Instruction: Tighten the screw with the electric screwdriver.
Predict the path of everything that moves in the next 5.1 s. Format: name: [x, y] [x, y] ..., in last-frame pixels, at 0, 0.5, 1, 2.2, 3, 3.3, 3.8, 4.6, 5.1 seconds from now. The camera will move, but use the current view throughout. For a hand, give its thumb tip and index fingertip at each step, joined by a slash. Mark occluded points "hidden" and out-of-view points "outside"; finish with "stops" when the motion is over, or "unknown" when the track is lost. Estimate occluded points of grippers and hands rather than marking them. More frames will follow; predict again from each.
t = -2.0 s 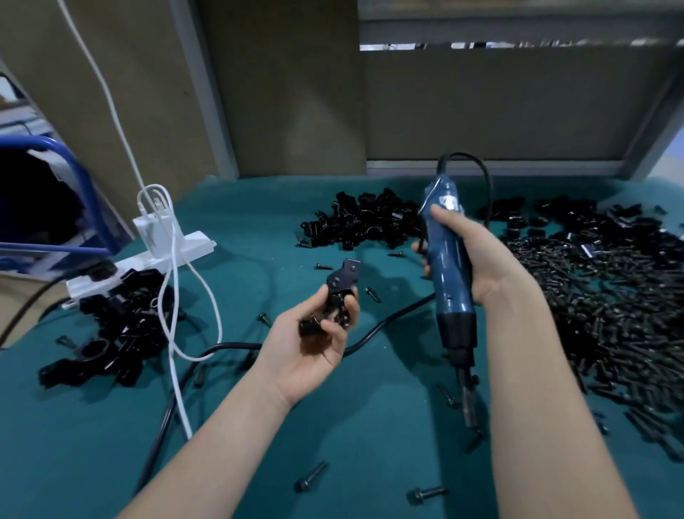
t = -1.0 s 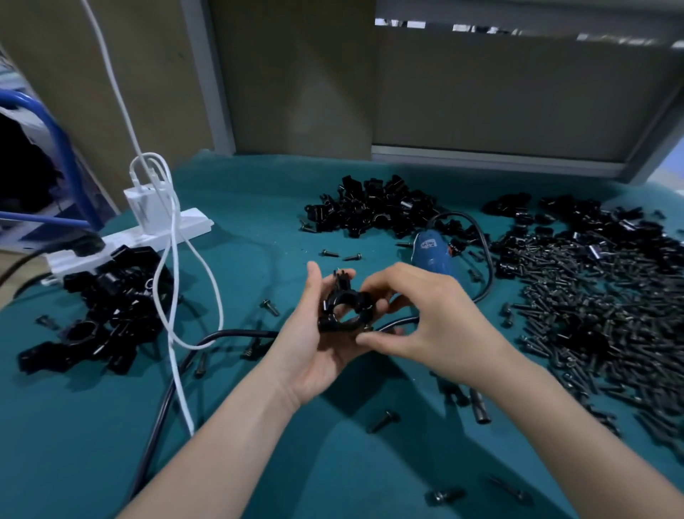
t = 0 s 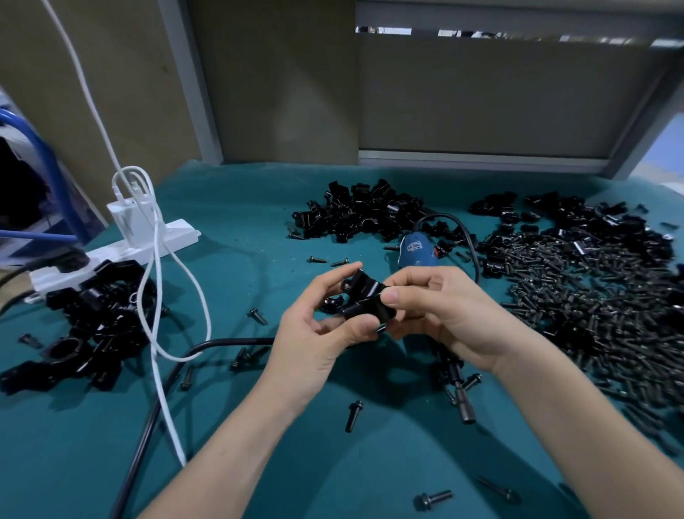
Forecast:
black ring clamp with screws: [361, 299] [363, 306] [364, 299] [354, 327] [336, 294] [339, 296] [335, 299] [344, 302] [340, 313]
small dark screw: hidden hidden hidden [364, 302] [373, 298] [357, 296] [353, 299] [354, 300] [348, 318]
left hand: [390, 325]/[367, 268] [364, 320]/[346, 307] [369, 311]/[371, 281] [355, 306]/[358, 318] [326, 283]/[340, 278] [329, 290]/[335, 283] [340, 301]/[332, 294] [342, 299]/[338, 301] [338, 297]/[338, 291]
right hand: [379, 301]/[374, 303] [383, 312]/[379, 306] [377, 317]/[371, 289] [363, 317]/[364, 298] [398, 297]/[380, 304] [363, 292]/[358, 298] [352, 297]/[367, 294] [351, 297]/[371, 303] [387, 256]/[404, 286]

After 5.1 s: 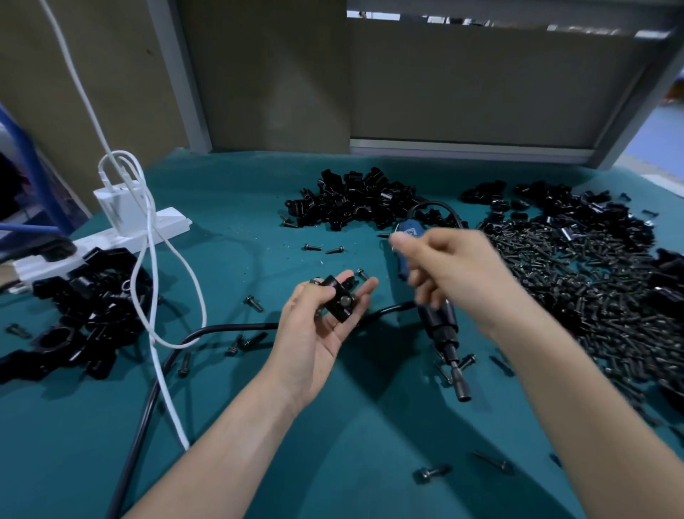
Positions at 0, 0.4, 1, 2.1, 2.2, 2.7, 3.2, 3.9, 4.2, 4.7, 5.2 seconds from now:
blue electric screwdriver: [433, 305] [433, 305] [433, 305] [433, 305] [433, 305] [423, 283] [449, 235] [452, 218] [447, 218] [462, 192] [484, 208]
black ring clamp with screws: [338, 297] [332, 294] [343, 298] [330, 305] [327, 304] [320, 306] [304, 301] [294, 287] [293, 288] [299, 299] [328, 336]
small dark screw: [346, 302] [328, 309] [344, 298] [350, 308] [343, 311] [330, 302] [327, 307] hidden hidden hidden hidden
left hand: [336, 281]/[336, 276] [328, 282]/[351, 277] [344, 286]/[369, 278] [345, 296]/[372, 300] [342, 296]/[365, 312] [324, 291]/[333, 308] [322, 294]/[308, 316] [305, 282]/[300, 293] [306, 285]/[298, 299] [307, 276]/[304, 299] [345, 336]/[343, 331]
right hand: [385, 240]/[402, 269] [358, 277]/[361, 264] [342, 272]/[361, 269] [345, 294]/[386, 279] [343, 292]/[380, 285] [397, 270]/[423, 274] [452, 194]/[448, 198] [460, 177]/[452, 187] [456, 179]/[447, 189] [454, 156]/[444, 162] [523, 170]/[482, 156]

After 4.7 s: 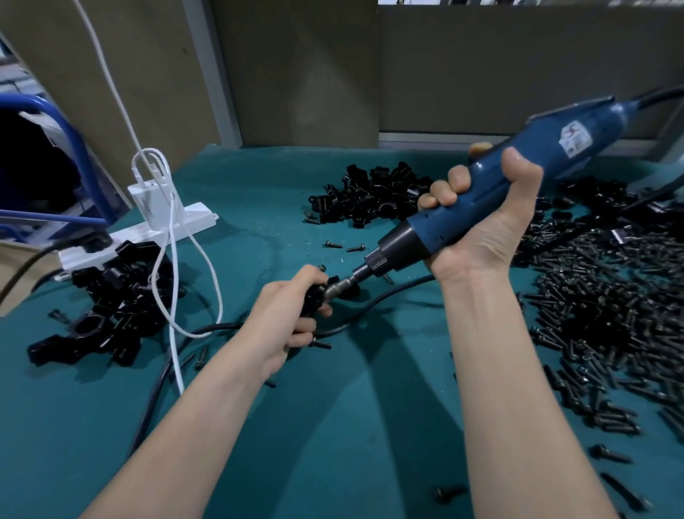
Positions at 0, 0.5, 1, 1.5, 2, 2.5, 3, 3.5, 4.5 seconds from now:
blue electric screwdriver: [492, 190] [519, 206] [523, 224] [516, 243] [505, 246] [497, 235] [490, 232] [510, 222] [538, 219]
black ring clamp with screws: [315, 299] [342, 338] [350, 317] [335, 320] [345, 337] [341, 340] [336, 337] hidden hidden
left hand: [324, 275]/[320, 299] [359, 340]/[359, 334] [384, 307]/[368, 332] [350, 289]/[364, 320] [363, 309]/[369, 338] [364, 315]/[365, 345] [357, 307]/[360, 335] unknown
right hand: [484, 150]/[472, 157] [563, 166]/[515, 150] [565, 191]/[534, 178] [548, 217]/[520, 206] [533, 212]/[506, 206] [527, 199]/[500, 192] [517, 197]/[492, 194] [543, 187]/[513, 180] [572, 174]/[531, 156]

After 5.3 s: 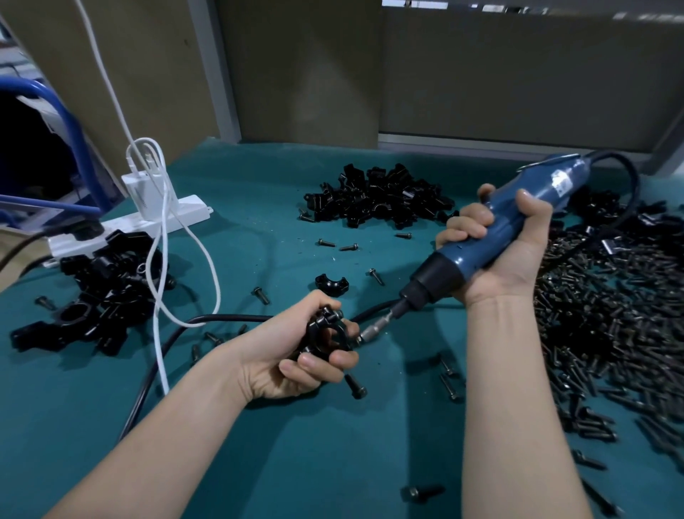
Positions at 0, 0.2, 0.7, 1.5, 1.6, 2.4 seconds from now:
blue electric screwdriver: [492, 233] [489, 232] [485, 232] [484, 222] [484, 220] [495, 213]
left hand: [349, 309]/[346, 333] [347, 310]/[346, 328] [345, 308]/[334, 329] [334, 309]/[343, 321] [334, 306]/[343, 317] unknown
right hand: [512, 196]/[485, 194] [510, 194]/[484, 192] [516, 197]/[480, 189] [508, 188]/[473, 180] [509, 186]/[473, 178] [516, 179]/[481, 168]

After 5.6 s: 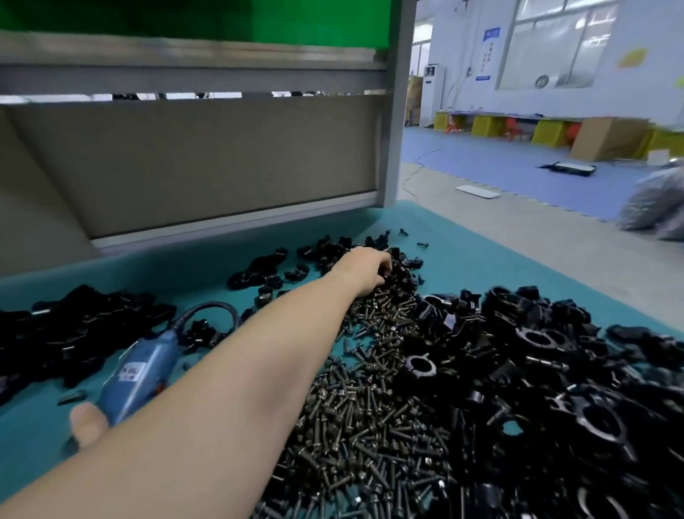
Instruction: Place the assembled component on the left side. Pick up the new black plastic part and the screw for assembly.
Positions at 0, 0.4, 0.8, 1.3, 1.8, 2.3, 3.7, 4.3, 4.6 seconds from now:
blue electric screwdriver: hidden hidden [83, 457] [63, 495] outside stops
left hand: [381, 277]/[391, 267] [361, 252]/[335, 252] [110, 299]/[141, 287] [106, 361]/[145, 325] [73, 333]/[82, 337] outside outside unknown

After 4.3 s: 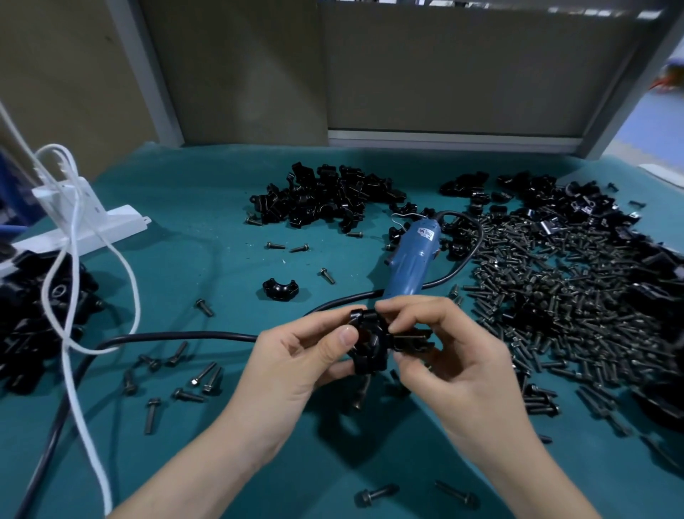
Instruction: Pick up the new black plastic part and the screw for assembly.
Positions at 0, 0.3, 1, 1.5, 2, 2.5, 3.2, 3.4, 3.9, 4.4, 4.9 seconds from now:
black half-round clamp cap: [363, 340] [361, 340] [390, 349] [479, 414] [482, 419] [484, 398] [486, 401] [490, 407] [492, 407] [499, 401] [504, 410]
black clamp bracket body: [402, 341] [399, 343] [410, 352] [492, 422] [502, 421] [522, 400] [513, 409] [517, 412] [516, 413] [503, 421] [503, 427]
left hand: [373, 335]/[371, 307] [360, 348]/[366, 304] [412, 374]/[418, 312] [487, 438]/[503, 396] [508, 472]/[520, 414] [501, 436]/[483, 386] [494, 440]/[492, 385] [504, 454]/[502, 393] [502, 448]/[501, 392] [497, 439]/[504, 388] [505, 450]/[509, 398]
right hand: [390, 352]/[390, 335] [383, 356]/[382, 341] [394, 376]/[402, 313] [476, 431]/[487, 402] [488, 433]/[497, 402] [521, 404]/[535, 393] [478, 424]/[475, 374] [489, 431]/[480, 372] [496, 434]/[474, 373] [495, 435]/[493, 385] [497, 446]/[498, 395]

